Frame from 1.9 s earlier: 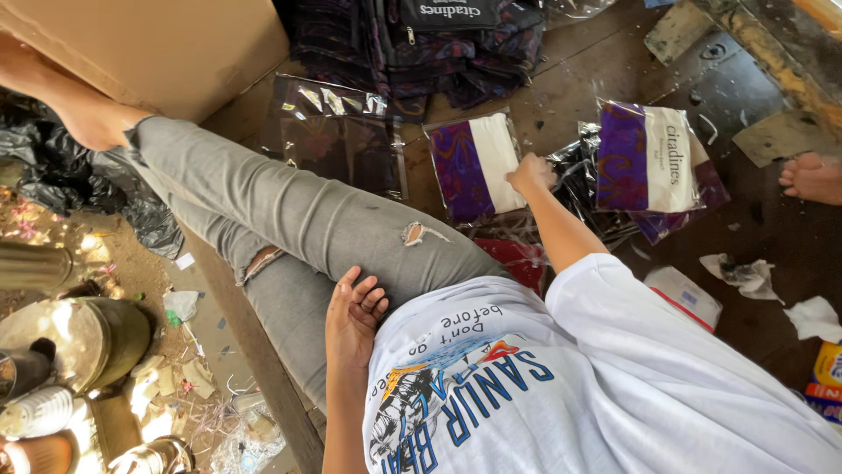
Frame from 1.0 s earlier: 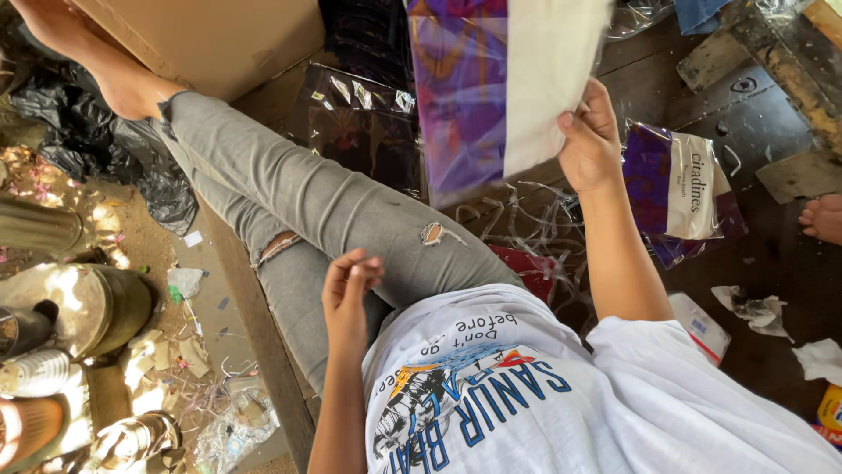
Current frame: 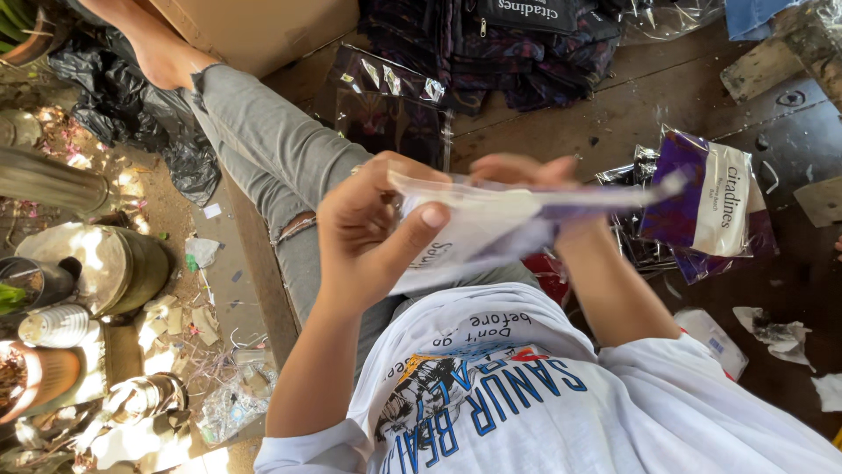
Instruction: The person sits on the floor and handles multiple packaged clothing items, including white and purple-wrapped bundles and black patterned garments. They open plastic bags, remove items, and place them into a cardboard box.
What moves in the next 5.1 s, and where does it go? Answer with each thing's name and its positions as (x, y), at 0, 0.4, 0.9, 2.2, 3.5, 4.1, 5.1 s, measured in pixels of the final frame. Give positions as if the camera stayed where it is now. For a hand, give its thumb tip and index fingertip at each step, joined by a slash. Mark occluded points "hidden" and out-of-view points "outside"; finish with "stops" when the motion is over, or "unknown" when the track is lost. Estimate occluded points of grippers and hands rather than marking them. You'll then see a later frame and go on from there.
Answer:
purple and white pouch in clear sleeve: (493, 226) (492, 233) (406, 183) (371, 175) (370, 179) (386, 182) (387, 191)
left hand: (447, 209)/(441, 184) (418, 278)/(400, 258) (296, 171)/(294, 179) (385, 260)/(348, 236) (379, 266)/(350, 239) (368, 278)/(334, 239) (371, 283)/(369, 293)
right hand: (582, 162)/(475, 170) (642, 208)/(625, 199) (505, 133)/(508, 128) (397, 252)/(401, 244) (408, 279)/(413, 278) (622, 268)/(632, 268) (481, 235)/(480, 236)

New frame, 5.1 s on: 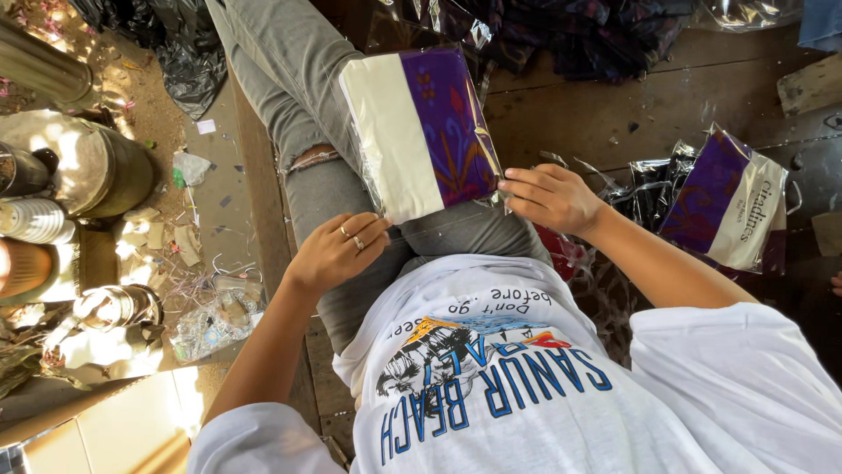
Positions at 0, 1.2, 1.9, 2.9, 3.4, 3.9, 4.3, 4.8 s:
purple and white pouch in clear sleeve: (420, 132) (411, 141) (414, 136) (425, 142) (416, 140) (420, 142) (421, 141) (428, 148)
left hand: (387, 229)/(382, 238) (371, 217)/(368, 230) (396, 212)/(391, 214) (413, 219)/(414, 219) (420, 217)/(417, 218) (417, 226)/(418, 234) (411, 227)/(412, 232) (422, 228)/(422, 239)
right hand: (508, 199)/(507, 200) (493, 182)/(500, 188) (503, 159)/(516, 142) (438, 209)/(438, 213) (441, 203)/(443, 210) (452, 198)/(453, 202) (584, 120)/(585, 132) (495, 192)/(492, 190)

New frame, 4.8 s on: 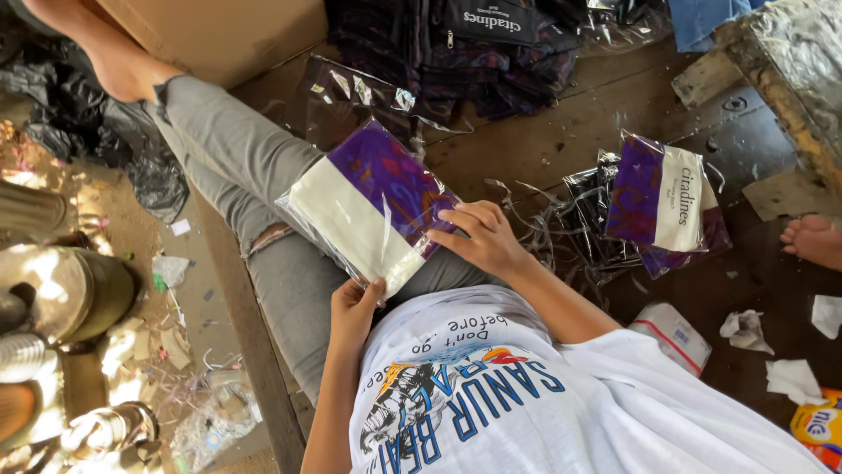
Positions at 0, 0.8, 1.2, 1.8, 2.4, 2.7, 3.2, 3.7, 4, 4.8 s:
purple and white pouch in clear sleeve: (371, 208) (374, 206) (368, 209) (388, 221) (603, 132) (807, 178) (682, 236) stops
black pouch with red flower in clear sleeve: (358, 103) (358, 103) (358, 103) (358, 103) (358, 103) (358, 103) (358, 103) (333, 111) (331, 108) (325, 106)
left hand: (382, 281)/(385, 291) (383, 281)/(384, 289) (379, 286)/(370, 305) (380, 295)/(375, 305) (353, 268)/(359, 260) (355, 265)/(362, 257) (352, 270)/(358, 259) (356, 272)/(361, 261) stops
right hand: (436, 234)/(432, 233) (469, 220)/(470, 208) (450, 218)/(441, 211) (420, 265)/(391, 267) (654, 130)/(712, 112) (720, 144)/(769, 111) (410, 164)/(434, 157) (381, 132)/(392, 131) (352, 125)/(402, 117) (351, 138)/(397, 133)

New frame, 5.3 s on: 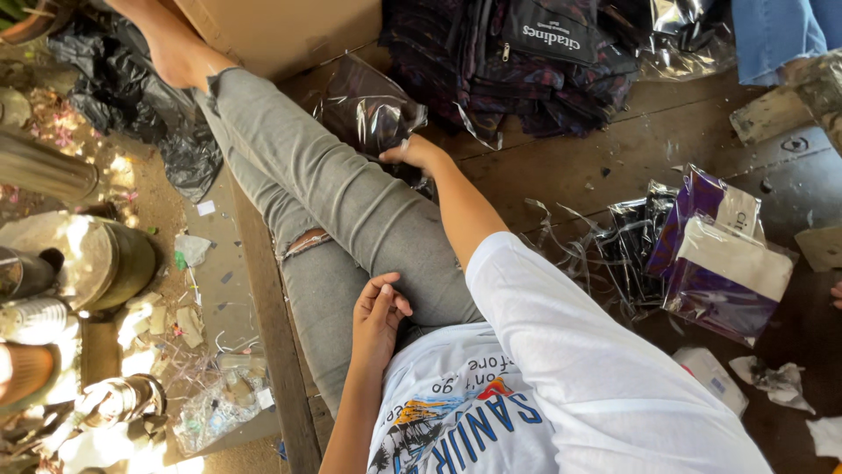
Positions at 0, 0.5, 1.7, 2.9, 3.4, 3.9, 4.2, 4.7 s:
black pouch with red flower in clear sleeve: (368, 112) (484, 123) (538, 167) (424, 231) (373, 189) (381, 201) stops
black pouch with purple pattern in clear sleeve: hidden (524, 76) (563, 137) stops
left hand: (388, 287)/(396, 276) (381, 284)/(392, 273) (379, 282)/(388, 273) (412, 283)/(369, 232) (366, 271)/(341, 240) (380, 284)/(346, 260) (386, 303)/(352, 266) (388, 310)/(347, 263)
right hand: (374, 156)/(386, 148) (515, 164)/(532, 147) (590, 171)/(607, 134) (480, 242)/(479, 187) (446, 226)/(440, 184) (469, 226)/(447, 205) (403, 280)/(395, 277) (383, 310)/(384, 302)

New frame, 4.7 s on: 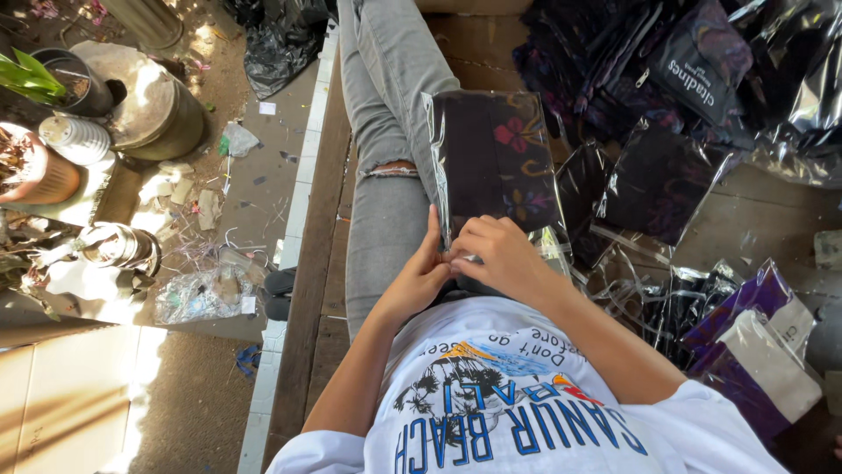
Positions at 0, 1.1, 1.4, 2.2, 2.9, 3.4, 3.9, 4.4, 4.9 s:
black pouch with red flower in clear sleeve: (495, 165) (488, 167) (483, 165) (480, 167) (467, 165) (476, 165) (476, 169) stops
left hand: (447, 268)/(430, 208) (440, 234)/(452, 213) (450, 235)/(452, 237) (445, 233)/(438, 218) (437, 233)/(423, 215) (442, 232)/(446, 224) (427, 264)/(416, 211) (439, 260)/(447, 256) (448, 264)/(442, 268)
right hand: (453, 265)/(459, 257) (445, 254)/(455, 258) (453, 259)/(458, 263) (689, 331)/(681, 332) (728, 398)/(699, 354) (625, 371)/(612, 364) (587, 351)/(550, 314) (555, 249)/(550, 248) (552, 259)/(557, 258)

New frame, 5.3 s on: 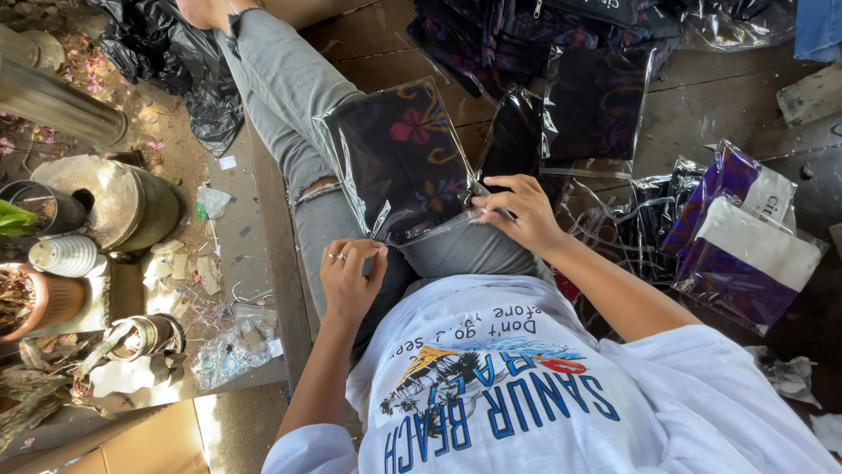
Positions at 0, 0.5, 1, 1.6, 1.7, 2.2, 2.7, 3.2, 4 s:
black pouch with red flower in clear sleeve: (397, 161) (398, 159) (397, 155) (406, 154) (405, 154) (411, 180) outside (762, 256) (762, 256)
black pouch with purple pattern in clear sleeve: (595, 107) (595, 107) (595, 107) (595, 107) (595, 107) (595, 107) (595, 107) (599, 104) (548, 110)
left hand: (381, 245)/(379, 252) (380, 238)/(377, 251) (386, 225)/(351, 209) (383, 235)/(369, 228) (382, 233)/(370, 227) (415, 256)/(412, 248) (392, 225)/(398, 223) (391, 223)/(398, 222) (396, 230)/(412, 221)
right hand: (480, 213)/(486, 212) (479, 188)/(488, 201) (476, 192)/(492, 170) (533, 173)/(530, 168) (545, 169)/(552, 158) (449, 245)/(430, 239) outside (635, 154)/(646, 137) (590, 103)/(597, 110)

